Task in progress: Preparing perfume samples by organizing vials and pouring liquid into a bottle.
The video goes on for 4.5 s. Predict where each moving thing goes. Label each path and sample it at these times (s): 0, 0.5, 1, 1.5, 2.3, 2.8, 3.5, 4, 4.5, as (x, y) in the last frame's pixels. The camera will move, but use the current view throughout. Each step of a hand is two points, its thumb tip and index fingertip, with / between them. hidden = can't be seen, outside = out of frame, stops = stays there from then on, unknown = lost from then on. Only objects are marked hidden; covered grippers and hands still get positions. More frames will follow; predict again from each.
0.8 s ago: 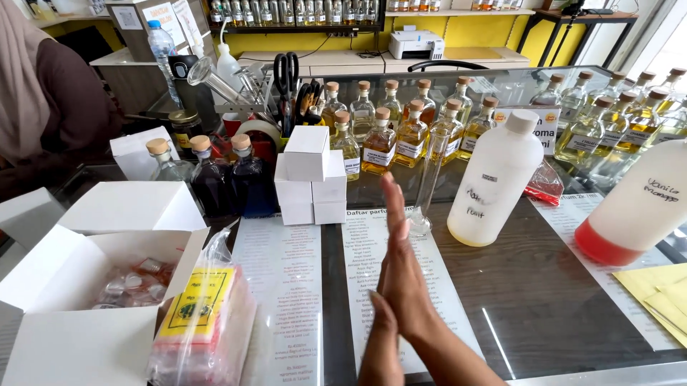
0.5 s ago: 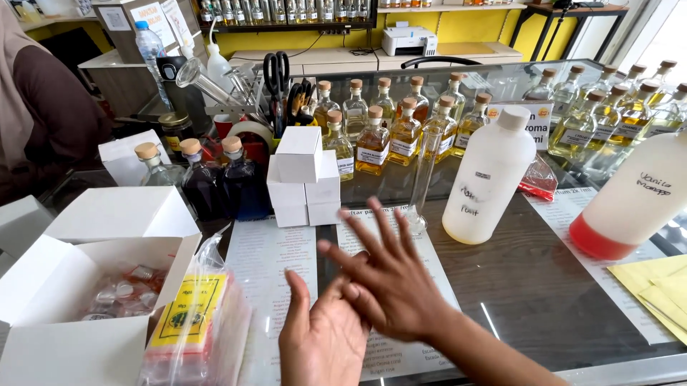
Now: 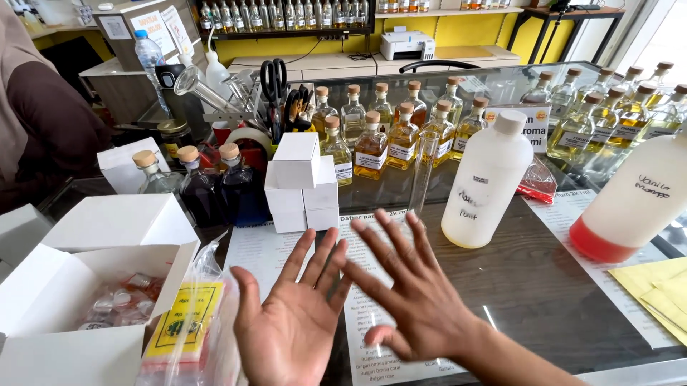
small white cardboard box: (295, 160) (295, 160) (314, 174) (350, 258) (366, 281) (364, 282) (363, 283) (364, 264) (362, 262)
stack of yellow label sheets: (656, 294) (656, 294) (656, 294) (656, 294) (656, 294) (656, 294) (656, 294) (656, 294) outside
left hand: (232, 266)/(314, 231) (394, 299)/(441, 280) (303, 280)/(315, 251) (365, 276)/(327, 233) (367, 290)/(333, 231) (228, 295)/(325, 228) outside (389, 298)/(332, 234) (390, 276)/(339, 226)
right hand: (372, 346)/(341, 259) (283, 170)/(310, 116) (303, 202)/(323, 152) (339, 281)/(359, 232) (421, 245)/(415, 201) (351, 258)/(329, 213) (350, 274)/(348, 257) (408, 270)/(388, 266) outside

